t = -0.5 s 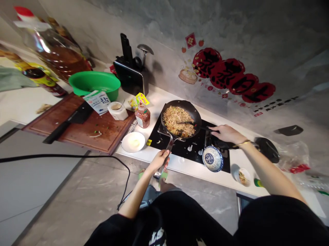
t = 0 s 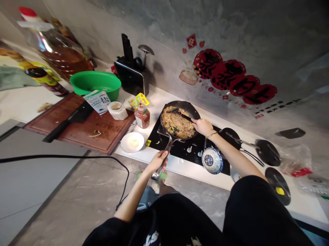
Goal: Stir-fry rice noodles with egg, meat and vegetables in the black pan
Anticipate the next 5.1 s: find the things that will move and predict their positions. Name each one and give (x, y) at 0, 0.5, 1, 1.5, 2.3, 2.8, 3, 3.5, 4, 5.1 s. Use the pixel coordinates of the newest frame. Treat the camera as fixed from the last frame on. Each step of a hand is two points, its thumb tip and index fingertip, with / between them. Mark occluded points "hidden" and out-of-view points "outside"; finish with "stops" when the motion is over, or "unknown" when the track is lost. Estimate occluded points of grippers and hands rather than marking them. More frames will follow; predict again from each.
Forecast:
black spatula: (183, 115) (201, 129) (180, 121) (198, 118) (189, 124) (197, 124) (204, 130) (189, 118) (192, 124) (194, 141)
left hand: (169, 151)/(169, 154) (169, 151)/(169, 154) (169, 150)/(169, 154) (169, 151)/(170, 154) (169, 151)/(169, 155) (169, 151)/(170, 154) (169, 151)/(170, 154) (169, 151)/(170, 154) (163, 149)/(164, 153) (197, 193)/(197, 191)
right hand: (194, 126)/(193, 121) (219, 134)/(215, 130) (193, 130)/(191, 125) (207, 123)/(205, 119) (201, 130)/(198, 126) (205, 131)/(204, 129) (218, 139)/(213, 135) (201, 130)/(200, 124) (199, 134)/(199, 128) (215, 172)/(214, 173)

